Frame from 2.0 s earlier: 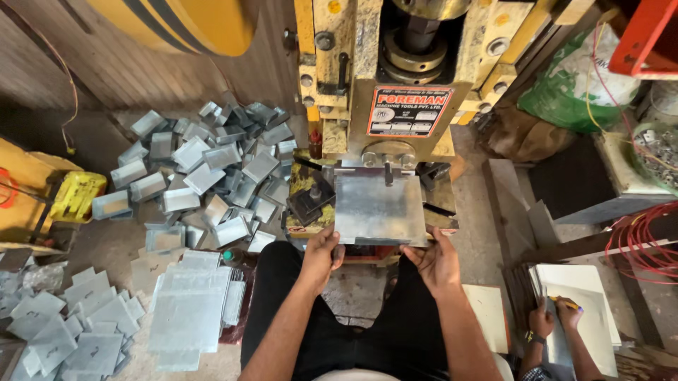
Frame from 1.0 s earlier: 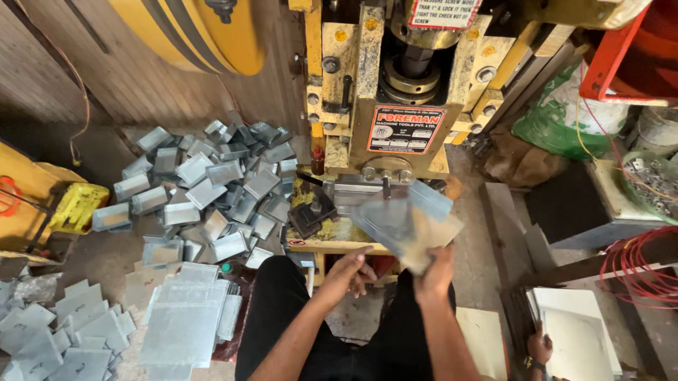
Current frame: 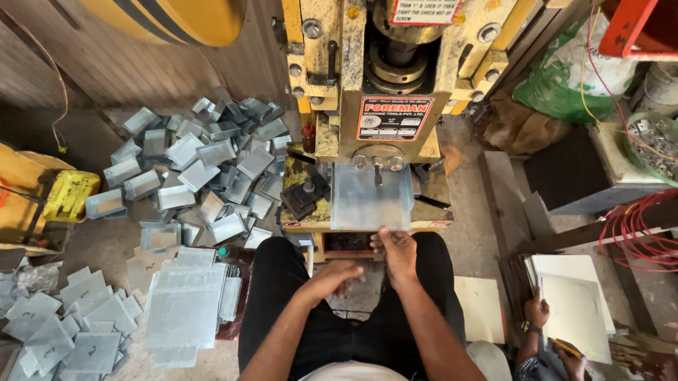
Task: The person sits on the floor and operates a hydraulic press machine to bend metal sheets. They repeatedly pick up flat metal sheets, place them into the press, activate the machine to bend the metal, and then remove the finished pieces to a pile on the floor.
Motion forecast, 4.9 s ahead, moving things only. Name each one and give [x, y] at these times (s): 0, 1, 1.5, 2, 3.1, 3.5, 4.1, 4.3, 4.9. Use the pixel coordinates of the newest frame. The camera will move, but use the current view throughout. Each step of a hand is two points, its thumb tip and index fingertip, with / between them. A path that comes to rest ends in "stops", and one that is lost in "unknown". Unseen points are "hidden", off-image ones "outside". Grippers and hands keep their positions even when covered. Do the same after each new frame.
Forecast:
notched galvanized metal sheet: [371, 197] [383, 214] [371, 183] [372, 183] [257, 208] [222, 148] stops
notched galvanized metal sheet with hole: [185, 306] [185, 306] [185, 306] [185, 306] [185, 306] [185, 306] [138, 306] [138, 249] [263, 241]
left hand: [362, 268]/[360, 281] [316, 212]/[343, 209] [341, 211]/[331, 188] [339, 205]/[320, 202] [244, 259]/[245, 248] [153, 315]/[121, 338] [111, 339]/[110, 337] [104, 305]/[100, 296] [257, 294]/[235, 265]
right hand: [382, 229]/[378, 232] [431, 215]/[420, 200] [390, 214]/[408, 188] [390, 211]/[415, 188] [336, 277]/[323, 250] [327, 278]/[318, 270] [332, 280]/[322, 274] [338, 279]/[328, 274] [345, 292]/[343, 262]

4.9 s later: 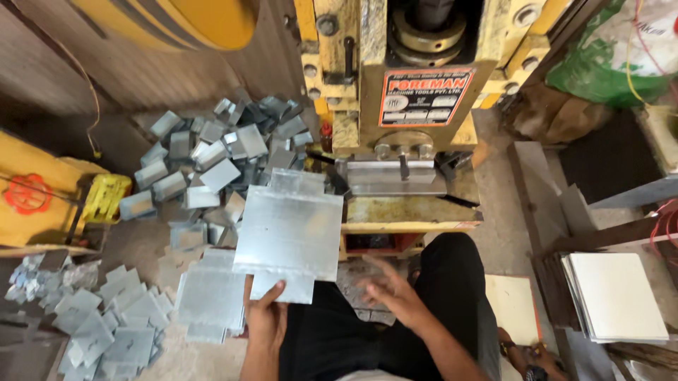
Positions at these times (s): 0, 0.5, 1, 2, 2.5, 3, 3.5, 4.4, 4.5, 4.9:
notched galvanized metal sheet with hole: [289, 234] [288, 250] [373, 237] [394, 208] [395, 207] [395, 192] [398, 224] [394, 213] [393, 210] [392, 203]
left hand: [284, 286]/[262, 257] [278, 308]/[253, 273] [350, 285]/[343, 256] [353, 231]/[361, 222] [345, 226]/[360, 226] [337, 213]/[370, 224] [379, 239]/[365, 214] [355, 241]/[359, 230] [353, 234]/[359, 230] [350, 225]/[359, 226]
right hand: [369, 286]/[367, 256] [343, 309]/[342, 267] [401, 274]/[395, 255] [439, 239]/[442, 221] [455, 225]/[439, 214] [446, 188]/[439, 192] [406, 315]/[392, 310] [443, 240]/[444, 222] [443, 240]/[442, 222] [446, 225]/[441, 212]

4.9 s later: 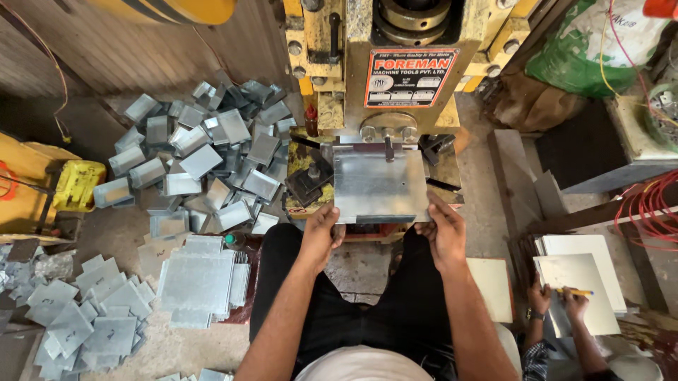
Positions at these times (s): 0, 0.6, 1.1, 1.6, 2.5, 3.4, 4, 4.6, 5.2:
notched galvanized metal sheet with hole: [379, 185] [389, 172] [397, 183] [384, 187] [379, 184] [398, 221] [382, 173] [384, 168] [385, 163]
left hand: [337, 207]/[346, 209] [323, 200]/[349, 196] [356, 211]/[364, 200] [350, 218]/[351, 215] [373, 262]/[372, 268] [366, 233]/[369, 233] [357, 205]/[341, 178] [355, 192]/[333, 183] [361, 197]/[338, 163]
right hand: [433, 207]/[427, 194] [445, 184]/[431, 183] [424, 220]/[428, 203] [388, 227]/[374, 226] [385, 217]/[382, 217] [469, 208]/[433, 197] [398, 202]/[421, 173] [402, 196]/[426, 171] [401, 185]/[421, 159]

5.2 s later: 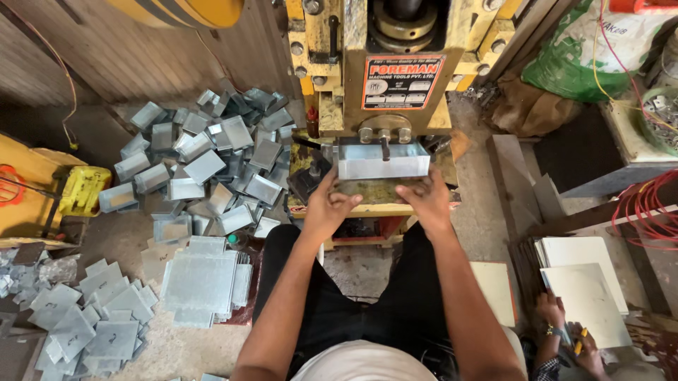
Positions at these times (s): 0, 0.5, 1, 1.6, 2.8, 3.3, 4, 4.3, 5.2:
notched galvanized metal sheet with hole: [382, 163] [371, 218] [218, 152] [196, 167] stops
notched galvanized metal sheet: [198, 280] [198, 280] [198, 280] [198, 280] [199, 296] [184, 229] [380, 201] [377, 193] [381, 188]
left hand: [360, 197]/[337, 165] [329, 229]/[322, 224] [225, 215]/[237, 202] [224, 330]/[174, 321] [184, 331]/[191, 328] [140, 285]/[147, 281] [340, 231]/[352, 239] [335, 225]/[340, 225] [329, 211]/[343, 216]
right hand: [399, 186]/[419, 160] [401, 229]/[413, 214] [340, 271]/[330, 260] [347, 274]/[340, 265] [337, 281]/[331, 274] [331, 283]/[324, 275] [419, 233]/[421, 216] [417, 223]/[420, 204] [447, 203]/[424, 191]

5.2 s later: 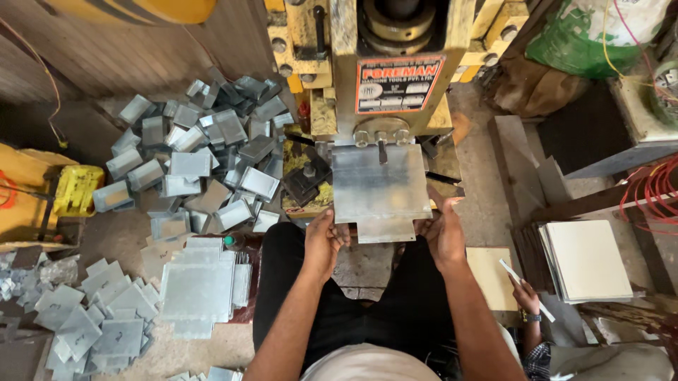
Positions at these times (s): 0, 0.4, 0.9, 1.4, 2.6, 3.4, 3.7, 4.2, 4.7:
notched galvanized metal sheet: [380, 185] [381, 177] [367, 183] [378, 182] [382, 169] [374, 175] [377, 170] [376, 165] [391, 200]
left hand: [327, 211]/[342, 215] [326, 207]/[349, 199] [361, 219]/[355, 202] [346, 221]/[348, 208] [328, 198]/[355, 197] [343, 201]/[345, 188] [343, 206]/[347, 203] [379, 174]/[385, 194] [305, 186]/[350, 183]
right hand: [449, 199]/[425, 186] [433, 163]/[428, 168] [403, 281]/[393, 276] [426, 215]/[429, 195] [429, 168]/[424, 171] [384, 210]/[383, 206] [387, 207]/[388, 203] [417, 204]/[405, 203] [435, 201]/[435, 177]

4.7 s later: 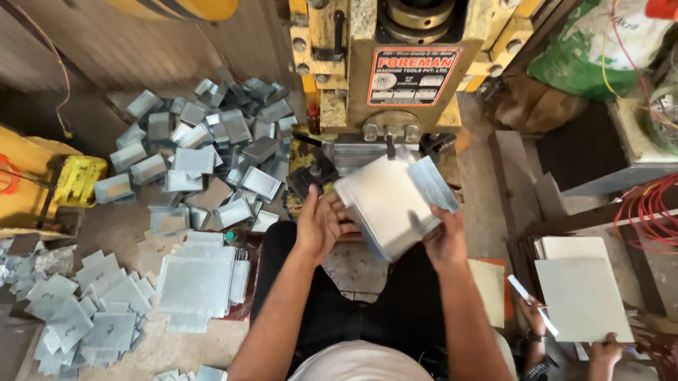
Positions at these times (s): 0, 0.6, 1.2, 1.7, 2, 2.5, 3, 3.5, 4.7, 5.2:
notched galvanized metal sheet: [394, 203] [379, 166] [383, 162] [387, 203] [352, 224] [175, 111] [194, 133] stops
notched galvanized metal sheet: [193, 286] [193, 286] [193, 286] [193, 286] [193, 286] [193, 286] [193, 286] [175, 284] [379, 195] [381, 189]
left hand: [311, 183]/[355, 184] [348, 195]/[336, 171] [350, 185]/[333, 179] [335, 220]/[341, 219] [312, 241]/[312, 235] [203, 230]/[171, 219] [187, 318]/[186, 331] [155, 305]/[153, 305] [331, 220]/[335, 228] [338, 217]/[345, 210]
right hand: [438, 206]/[438, 183] [396, 192]/[417, 167] [396, 189]/[429, 166] [426, 205]/[427, 198] [382, 239]/[386, 205] [343, 273]/[332, 257] [345, 267]/[336, 257] [351, 264]/[342, 255] [421, 226]/[424, 208] [422, 218]/[424, 199]

